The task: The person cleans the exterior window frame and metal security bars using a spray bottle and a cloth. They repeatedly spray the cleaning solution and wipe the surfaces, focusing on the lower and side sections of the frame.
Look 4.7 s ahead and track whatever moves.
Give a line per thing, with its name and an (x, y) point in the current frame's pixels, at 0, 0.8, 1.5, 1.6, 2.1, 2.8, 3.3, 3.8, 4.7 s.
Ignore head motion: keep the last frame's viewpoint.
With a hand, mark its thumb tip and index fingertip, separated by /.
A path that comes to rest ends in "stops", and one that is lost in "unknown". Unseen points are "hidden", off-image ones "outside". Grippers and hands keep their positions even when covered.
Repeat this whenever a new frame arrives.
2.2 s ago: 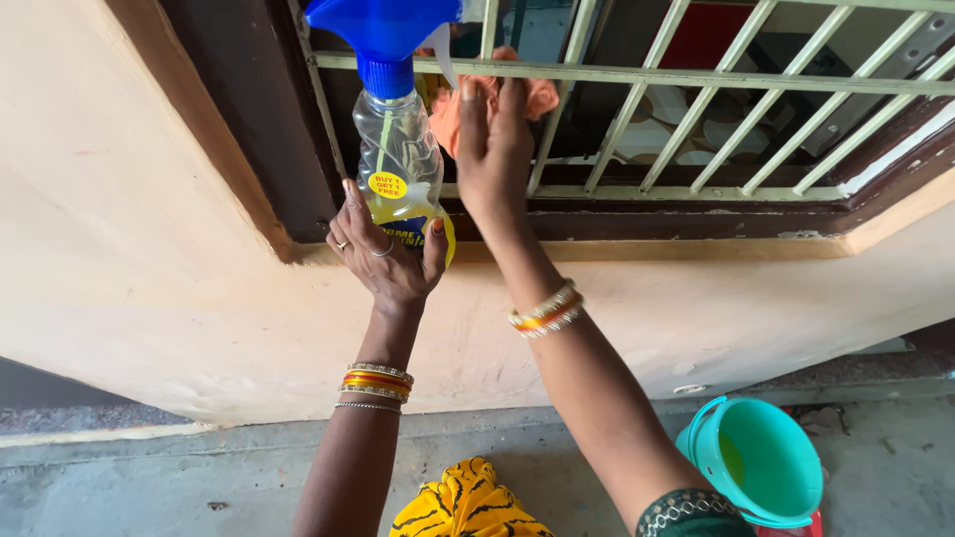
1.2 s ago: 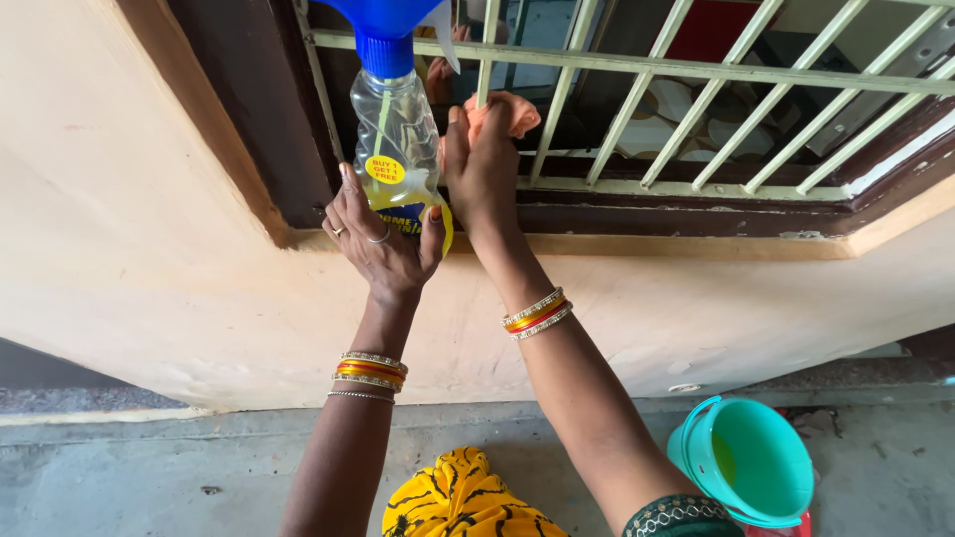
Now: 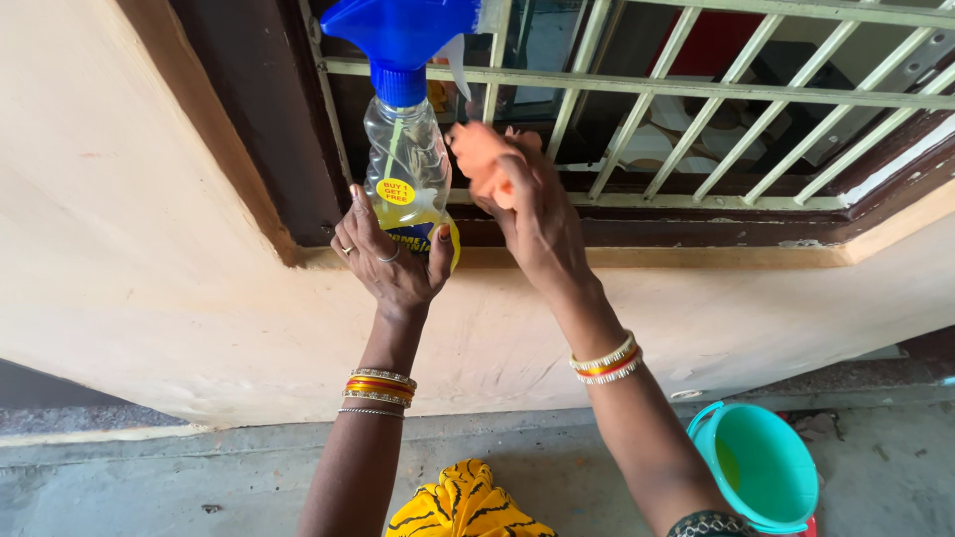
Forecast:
clear spray bottle with blue trigger head: (404, 143) (407, 144) (411, 135) (409, 137) (408, 134) (406, 146) (409, 148) (409, 143) (484, 147)
orange cloth: (489, 158) (513, 145) (508, 147) (505, 149) (500, 154) (502, 183) (583, 119) (548, 132) (544, 152)
left hand: (444, 227)/(352, 190) (448, 227)/(355, 192) (449, 224)/(357, 189) (449, 225)/(357, 189) (449, 223)/(357, 188) (453, 234)/(360, 193) (449, 233)/(361, 194) (451, 226)/(357, 189) (511, 223)/(429, 178)
right hand: (475, 186)/(495, 144) (457, 229)/(450, 198) (475, 227)/(448, 179) (469, 229)/(449, 179) (480, 251)/(450, 187) (470, 260)/(455, 201) (556, 142)/(558, 116) (544, 144)/(548, 115) (515, 204)/(513, 151)

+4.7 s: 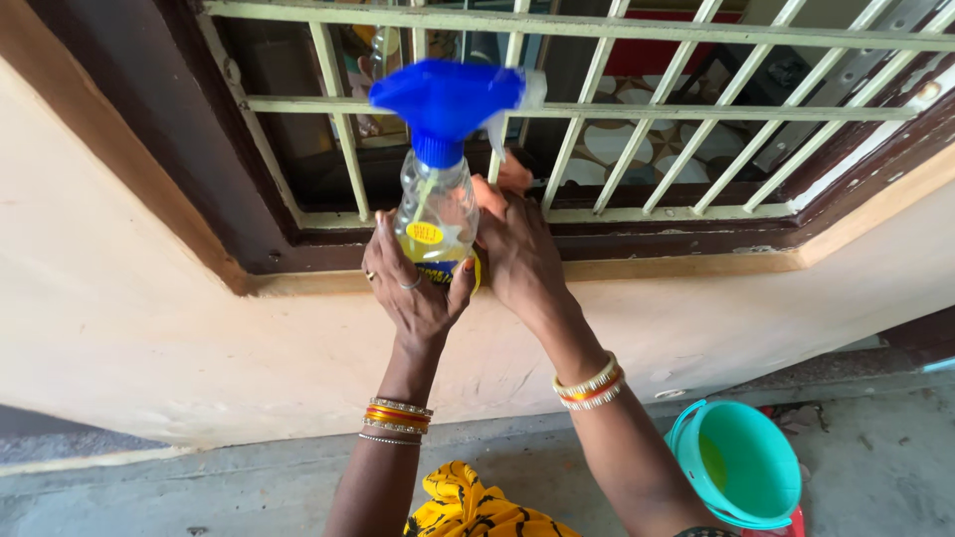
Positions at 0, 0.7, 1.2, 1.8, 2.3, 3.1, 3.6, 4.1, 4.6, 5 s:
clear spray bottle with blue trigger head: (437, 186) (443, 184) (441, 183) (438, 180) (430, 175) (466, 175) (479, 173) stops
orange cloth: (500, 185) (498, 185) (498, 196) (504, 209) (504, 212) (533, 147) (515, 172) (543, 177) (556, 180) (559, 178)
left hand: (470, 257)/(383, 221) (482, 266)/(392, 221) (483, 267)/(391, 222) (478, 261)/(399, 224) (471, 260)/(395, 222) (501, 251)/(426, 215) (508, 257)/(437, 215) (515, 257)/(443, 215) (520, 262)/(449, 217) (527, 261)/(436, 213)
right hand: (475, 236)/(469, 186) (492, 237)/(481, 197) (491, 244)/(481, 198) (484, 265)/(483, 205) (487, 269)/(485, 212) (506, 158)/(535, 121) (530, 190)/(545, 144) (529, 224)/(517, 177) (536, 221)/(546, 189) (514, 221)/(498, 185)

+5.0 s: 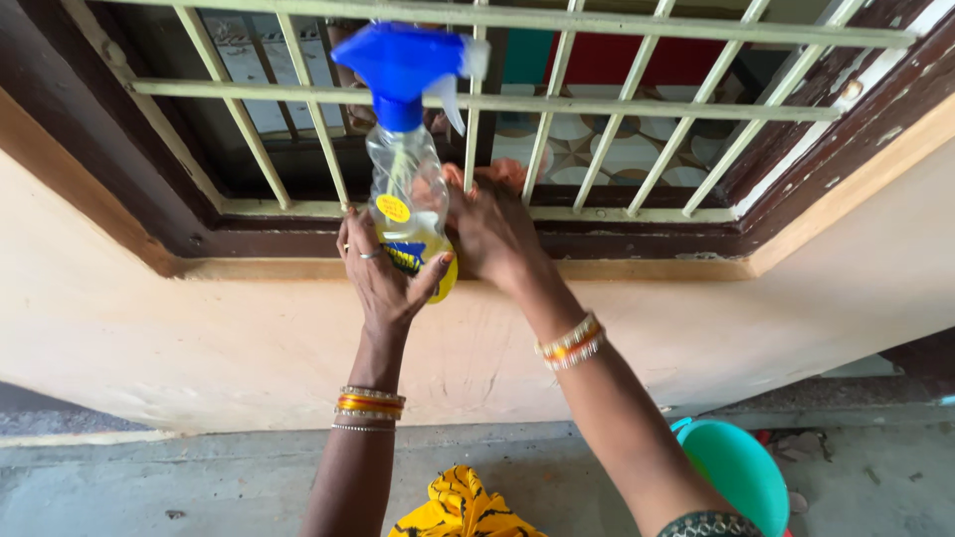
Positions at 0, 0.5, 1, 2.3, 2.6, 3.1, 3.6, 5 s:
clear spray bottle with blue trigger head: (406, 161) (403, 159) (406, 159) (413, 160) (412, 159) (413, 161) (418, 160) (440, 163)
orange cloth: (492, 176) (503, 173) (506, 174) (497, 181) (506, 169) (507, 167) (513, 169) (542, 169)
left hand: (451, 255)/(360, 202) (448, 245)/(376, 205) (449, 247)/(379, 204) (447, 246)/(365, 196) (447, 246)/(372, 199) (448, 249)/(363, 198) (449, 248)/(376, 198) (478, 244)/(416, 197)
right hand: (446, 216)/(433, 179) (461, 226)/(443, 181) (458, 218)/(450, 182) (458, 234)/(450, 185) (450, 230)/(455, 189) (454, 223)/(459, 170) (454, 224)/(460, 174) (483, 187)/(509, 145)

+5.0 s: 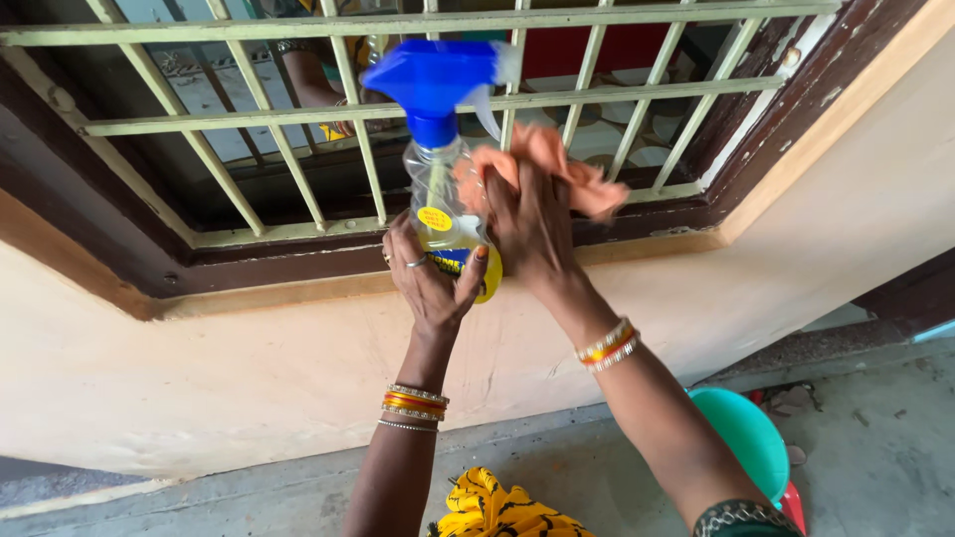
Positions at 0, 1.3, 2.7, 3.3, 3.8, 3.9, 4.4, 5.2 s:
clear spray bottle with blue trigger head: (440, 173) (471, 171) (459, 186) (448, 180) stops
orange cloth: (540, 167) (533, 174) (523, 175) (551, 163) (519, 173) (505, 167) (515, 164) (503, 163)
right hand: (483, 191)/(506, 148) (477, 213)/(473, 176) (480, 212)/(483, 191) (543, 170)/(560, 147) (498, 182)/(508, 166) (505, 140)/(510, 132) (483, 179)/(503, 152) (475, 183)/(495, 161)

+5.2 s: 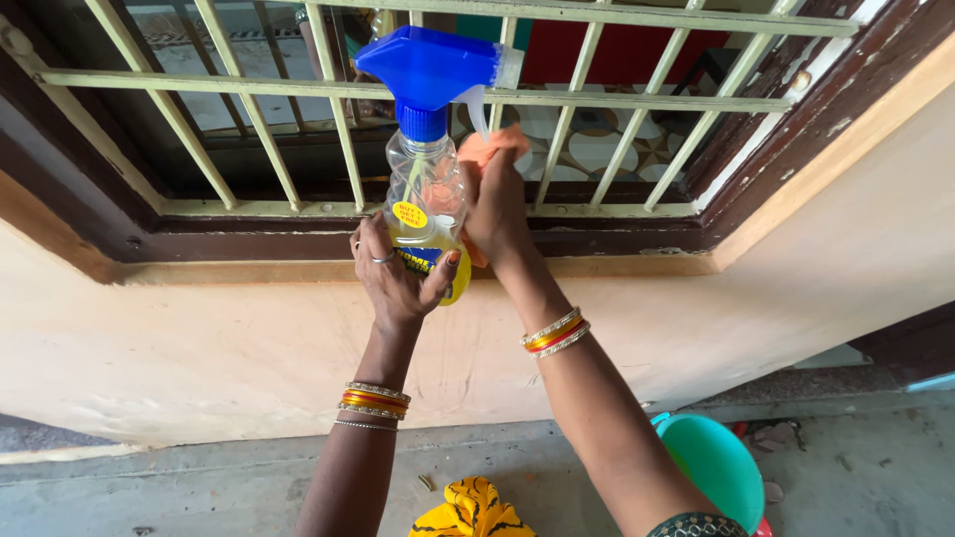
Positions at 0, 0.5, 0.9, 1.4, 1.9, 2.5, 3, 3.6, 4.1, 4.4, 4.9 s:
orange cloth: (485, 157) (497, 162) (473, 163) (475, 154) (475, 166) (493, 192) (610, 119) (574, 192) (553, 190) (566, 195) (548, 193)
right hand: (455, 174)/(477, 154) (495, 152)/(495, 137) (477, 130)/(476, 153) (462, 127)/(471, 124) (468, 143)/(462, 166) (502, 238)/(490, 210) (600, 119)/(641, 96) (560, 197)/(599, 183) (548, 235)/(573, 203) (562, 211)/(605, 175) (548, 218)/(568, 201)

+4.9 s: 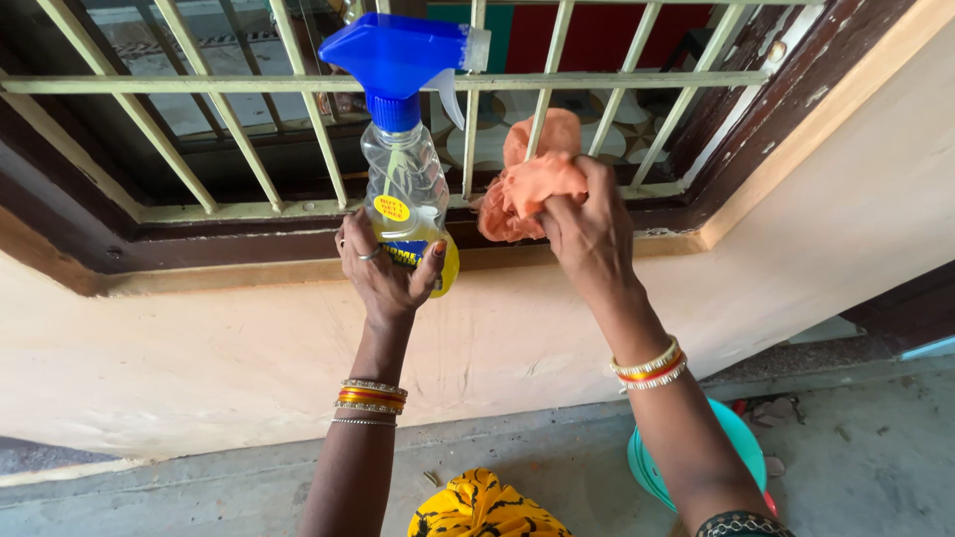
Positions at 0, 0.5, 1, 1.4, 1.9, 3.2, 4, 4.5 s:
clear spray bottle with blue trigger head: (401, 158) (401, 157) (400, 156) (401, 153) (399, 156) (403, 157) (415, 148) (454, 160)
orange cloth: (533, 179) (518, 174) (511, 112) (505, 148) (501, 163) (497, 154) (485, 164) (507, 169)
left hand: (445, 243)/(373, 204) (445, 244)/(375, 204) (445, 243)/(376, 202) (446, 240)/(372, 199) (446, 242)/(371, 203) (447, 244)/(372, 204) (470, 229)/(394, 200) (488, 238)/(413, 202)
right hand: (534, 205)/(553, 187) (504, 233)/(512, 195) (515, 130)/(515, 105) (504, 169)/(510, 150) (503, 181)/(548, 139) (494, 148)/(516, 143) (463, 168)/(508, 157) (487, 172)/(523, 162)

